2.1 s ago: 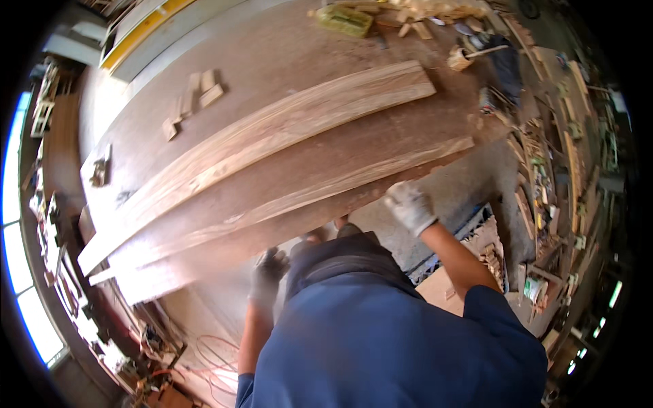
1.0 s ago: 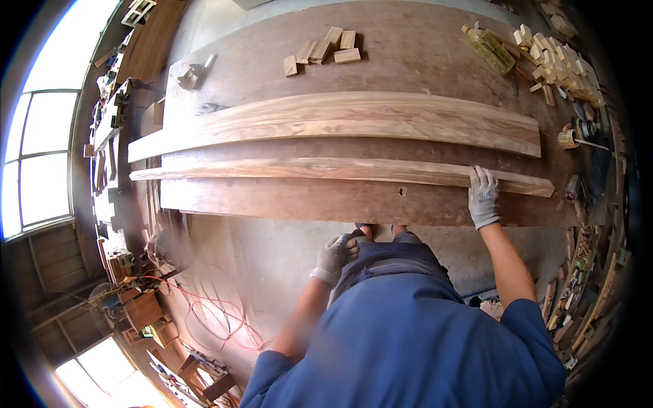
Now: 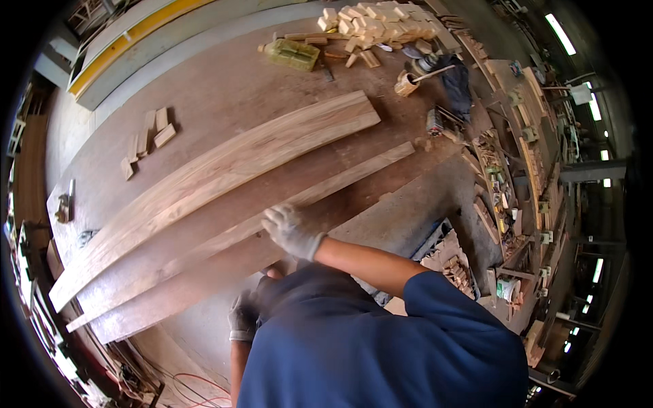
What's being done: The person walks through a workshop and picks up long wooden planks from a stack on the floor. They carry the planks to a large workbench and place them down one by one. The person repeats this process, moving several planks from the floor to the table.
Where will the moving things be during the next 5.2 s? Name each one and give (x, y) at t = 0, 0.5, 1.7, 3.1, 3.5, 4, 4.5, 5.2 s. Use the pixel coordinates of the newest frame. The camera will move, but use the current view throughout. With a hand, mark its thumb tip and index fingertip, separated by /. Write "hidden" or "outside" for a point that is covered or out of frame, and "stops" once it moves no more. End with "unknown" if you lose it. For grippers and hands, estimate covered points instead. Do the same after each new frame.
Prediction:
long narrow wooden plank: (255, 224) (256, 217) (156, 256) (155, 271) (176, 254) (163, 261) (181, 268) (185, 263)
left hand: (246, 295)/(250, 296) (239, 296)/(247, 296) (177, 338)/(181, 338) (97, 310)/(99, 310) (87, 314)/(89, 311) (70, 340)/(68, 325) (74, 335)/(75, 328) (88, 319)/(92, 321)
right hand: (273, 232)/(266, 221) (272, 217)/(267, 204) (173, 278)/(159, 262) (165, 303)/(152, 276) (143, 294)/(134, 275) (128, 297)/(122, 282) (131, 321)/(127, 294) (142, 298)/(141, 293)

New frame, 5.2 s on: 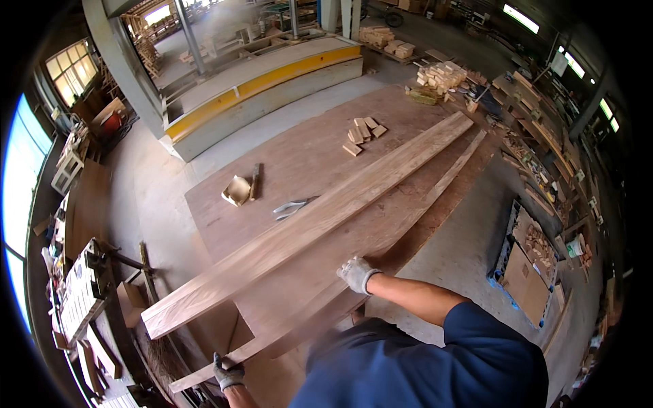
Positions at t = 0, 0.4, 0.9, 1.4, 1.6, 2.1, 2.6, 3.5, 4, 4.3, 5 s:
long narrow wooden plank: (372, 252) (374, 242) (363, 251) (364, 250) (372, 242) (406, 215) (405, 209) (357, 263) (343, 257) (342, 254) (352, 232)
left hand: (212, 353)/(219, 354) (224, 348)/(227, 349) (234, 349)/(237, 346) (238, 350)/(240, 350) (242, 343)/(248, 340) (244, 350)/(240, 342) (243, 354)/(242, 347) (248, 340)/(244, 335) (243, 328)/(243, 328) (241, 324)/(243, 327) (231, 320)/(236, 318)
right hand: (348, 279)/(344, 276) (351, 267)/(347, 262) (365, 290)/(361, 261) (347, 301)/(342, 281) (328, 317)/(315, 298) (382, 266)/(386, 237) (384, 260)/(389, 230) (389, 261)/(384, 229) (372, 259)/(363, 232) (373, 259)/(363, 232) (366, 240)/(370, 239)

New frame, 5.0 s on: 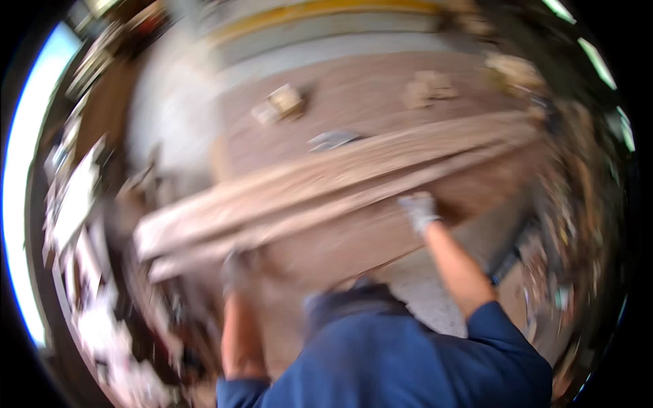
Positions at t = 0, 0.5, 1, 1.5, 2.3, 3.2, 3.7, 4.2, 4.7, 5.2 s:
long narrow wooden plank: (393, 188) (448, 163) (439, 157) (456, 158) (456, 158) hidden hidden hidden hidden hidden
left hand: (231, 244)/(237, 243) (237, 250)/(230, 241) (259, 226)/(249, 220) (279, 221)/(271, 213) (381, 298)/(384, 286) (449, 337)/(448, 335) (438, 372)/(438, 365) (467, 382)/(465, 381) (462, 401)/(461, 397) outside/(456, 400)
right hand: (400, 199)/(404, 199) (376, 185)/(384, 189) (360, 173)/(357, 179) (364, 291)/(363, 286) (339, 388)/(335, 387) (371, 407)/(365, 405) outside outside outside outside

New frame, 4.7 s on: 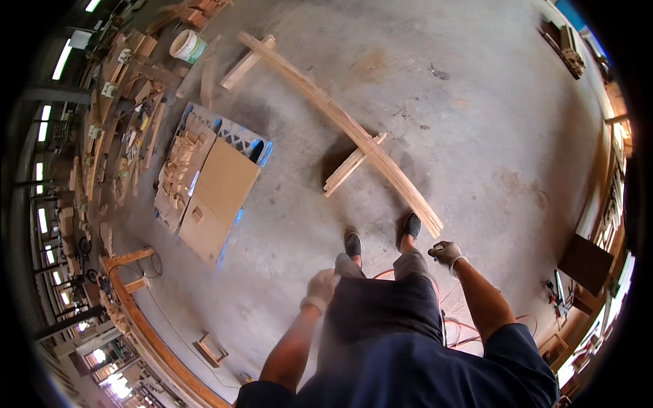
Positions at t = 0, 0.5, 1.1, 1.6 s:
left hand: (337, 275)/(334, 272) (370, 279)/(350, 264) (363, 269)/(349, 253) (367, 267)/(353, 255)
right hand: (430, 252)/(435, 251) (425, 229)/(435, 216) (410, 214)/(425, 194) (413, 217)/(423, 208)

